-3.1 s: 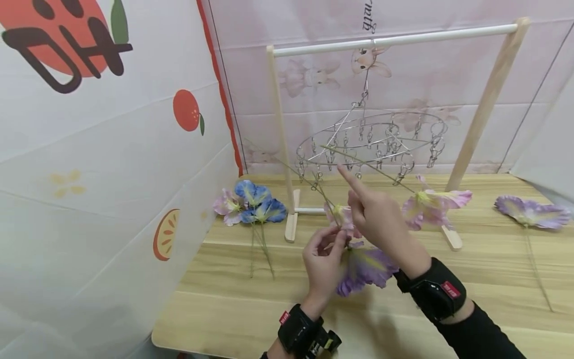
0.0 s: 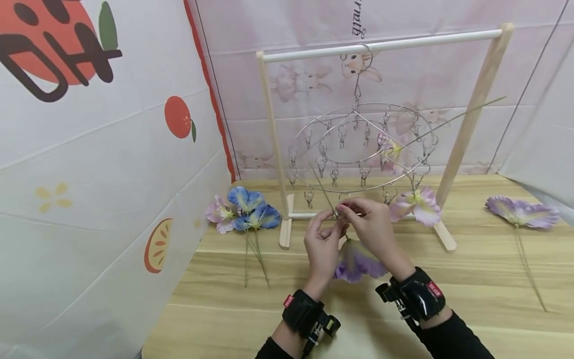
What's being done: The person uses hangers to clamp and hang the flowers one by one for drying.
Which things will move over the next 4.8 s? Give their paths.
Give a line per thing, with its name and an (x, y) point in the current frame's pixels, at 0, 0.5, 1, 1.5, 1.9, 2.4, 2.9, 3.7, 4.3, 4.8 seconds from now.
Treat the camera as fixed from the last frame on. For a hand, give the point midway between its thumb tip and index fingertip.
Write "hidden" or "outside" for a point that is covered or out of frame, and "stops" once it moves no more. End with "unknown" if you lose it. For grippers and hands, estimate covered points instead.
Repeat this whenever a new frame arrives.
purple artificial flower: (358, 259) (360, 256) (359, 256) (368, 242) stops
left hand: (335, 216) (333, 212) (328, 214) (337, 228) (379, 237) (430, 244) (477, 252) (504, 256) (503, 276) (494, 266)
right hand: (333, 207) (335, 207) (341, 210) (356, 225) (386, 231) (435, 241) (485, 244) unknown

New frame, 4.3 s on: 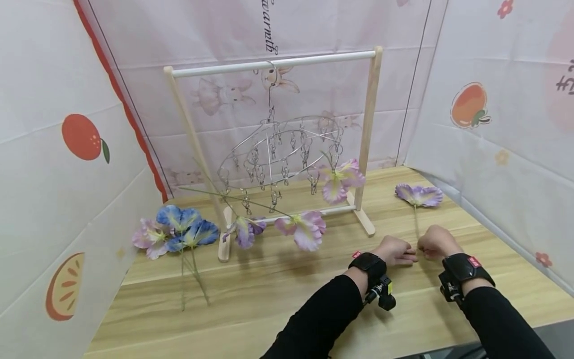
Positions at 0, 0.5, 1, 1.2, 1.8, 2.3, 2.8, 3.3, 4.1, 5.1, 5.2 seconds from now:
purple artificial flower: (418, 196) (419, 199) (388, 200) (384, 199) (390, 204) (400, 214) (394, 215) (345, 262) (295, 285) (250, 280) (251, 279)
left hand: (407, 247) (400, 241) (386, 228) (384, 230) (381, 241) (380, 255) (355, 243) (316, 226) (262, 240) (209, 245) (208, 244)
right hand: (420, 249) (416, 252) (394, 258) (390, 259) (389, 227) (384, 233) (370, 233) (331, 242) (273, 259) (267, 201) (273, 200)

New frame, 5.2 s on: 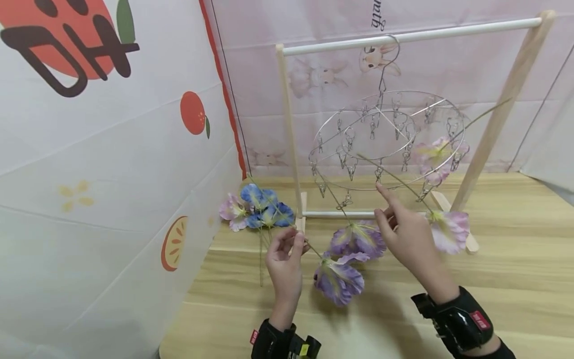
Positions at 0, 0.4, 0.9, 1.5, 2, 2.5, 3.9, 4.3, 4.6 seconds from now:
round metal clip hanger: (388, 141) (382, 144) (378, 150) (375, 147) (378, 148) (379, 147) (384, 144) stops
purple artificial flower: (338, 278) (353, 285) (353, 292) (343, 288) (367, 254) (382, 255) (392, 236) stops
left hand: (296, 233) (304, 232) (307, 234) (307, 229) (330, 199) (332, 195) (291, 233) (268, 238) (256, 239)
right hand: (372, 197) (399, 200) (332, 217) (329, 207) (338, 212) (341, 209) (298, 226) (281, 230) (272, 232)

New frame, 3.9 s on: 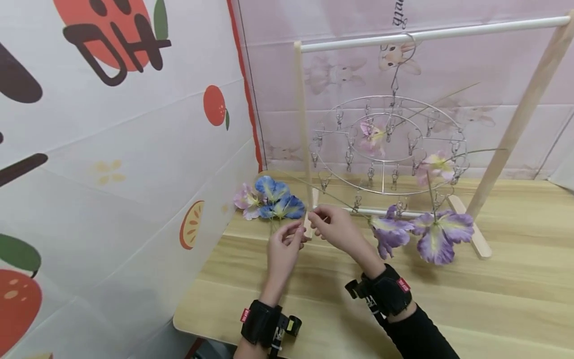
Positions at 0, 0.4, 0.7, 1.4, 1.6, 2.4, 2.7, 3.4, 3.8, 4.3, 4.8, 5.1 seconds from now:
blue artificial flower: (271, 189) (271, 189) (271, 189) (271, 189) (272, 189) (264, 174) (257, 176) (244, 186) (258, 197) (269, 215) (276, 251) (280, 258)
left hand: (297, 224) (275, 227) (264, 228) (268, 245) (270, 245) (273, 239) (265, 230) (255, 223) (258, 241) (257, 226) (237, 201) (233, 203)
right hand: (304, 217) (288, 221) (279, 223) (274, 238) (273, 240) (271, 233) (268, 232) (260, 230) (258, 218) (265, 225) (257, 224) (254, 227)

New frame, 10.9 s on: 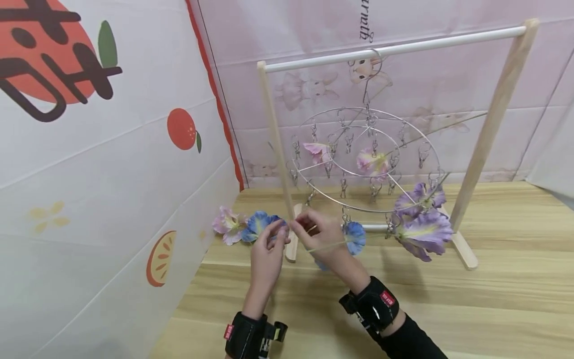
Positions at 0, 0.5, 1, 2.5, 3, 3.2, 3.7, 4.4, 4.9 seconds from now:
blue artificial flower: (260, 226) (260, 226) (260, 226) (254, 229) (250, 213) (241, 208) (229, 205) (224, 213) (229, 215)
left hand: (279, 223) (250, 242) (237, 249) (251, 252) (245, 246) (241, 240) (236, 235) (233, 247) (235, 249)
right hand: (287, 224) (260, 244) (250, 244) (257, 263) (252, 254) (245, 252) (238, 253) (229, 234) (229, 237)

